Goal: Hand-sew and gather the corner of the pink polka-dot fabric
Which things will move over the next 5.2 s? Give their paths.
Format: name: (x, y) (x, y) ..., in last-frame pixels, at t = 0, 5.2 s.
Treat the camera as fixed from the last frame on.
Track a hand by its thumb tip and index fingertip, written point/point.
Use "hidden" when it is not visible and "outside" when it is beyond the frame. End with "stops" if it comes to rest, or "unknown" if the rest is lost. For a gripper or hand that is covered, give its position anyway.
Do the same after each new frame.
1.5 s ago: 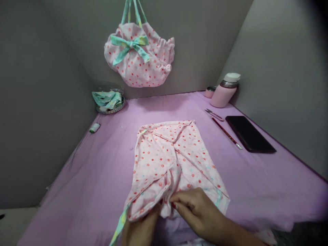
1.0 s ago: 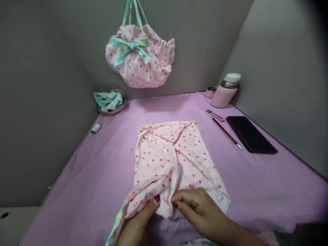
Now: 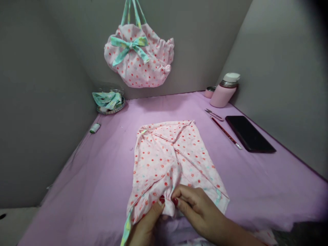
right hand: (175, 201)/(172, 210) (168, 181)/(171, 180)

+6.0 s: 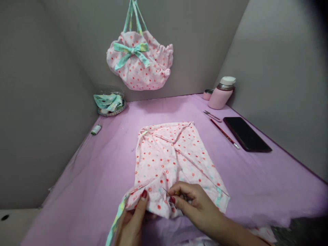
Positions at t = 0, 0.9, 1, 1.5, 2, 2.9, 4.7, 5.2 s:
sewing needle with thread: (166, 191) (177, 176) (178, 176) (171, 191) (165, 201) (163, 202) hidden hidden
left hand: (147, 189)/(151, 186) (156, 197)/(158, 194) (157, 196)/(159, 193) (155, 194)/(157, 192) (155, 192)/(156, 190) (155, 193)/(156, 189) (155, 219)/(157, 217) unknown
right hand: (171, 198)/(169, 201) (177, 185)/(176, 184) (178, 183)/(177, 183) (175, 193)/(173, 197) (173, 202)/(166, 209) (174, 204)/(163, 211) (175, 206)/(176, 219) (175, 206)/(173, 216)

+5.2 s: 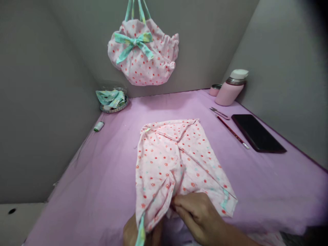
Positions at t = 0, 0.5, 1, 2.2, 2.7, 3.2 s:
right hand: (178, 207)/(176, 218) (178, 208)/(176, 218) (179, 207)/(169, 214) (177, 207)/(170, 217) (177, 205)/(170, 212) (178, 210)/(171, 216)

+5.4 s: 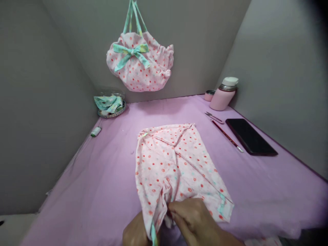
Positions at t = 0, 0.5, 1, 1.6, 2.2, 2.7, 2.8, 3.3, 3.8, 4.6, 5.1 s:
right hand: (174, 212)/(174, 226) (174, 213)/(170, 224) (175, 214)/(166, 219) (174, 214)/(167, 221) (173, 213)/(166, 223) (173, 213)/(166, 229) (173, 212)/(166, 225) (173, 211)/(169, 224) stops

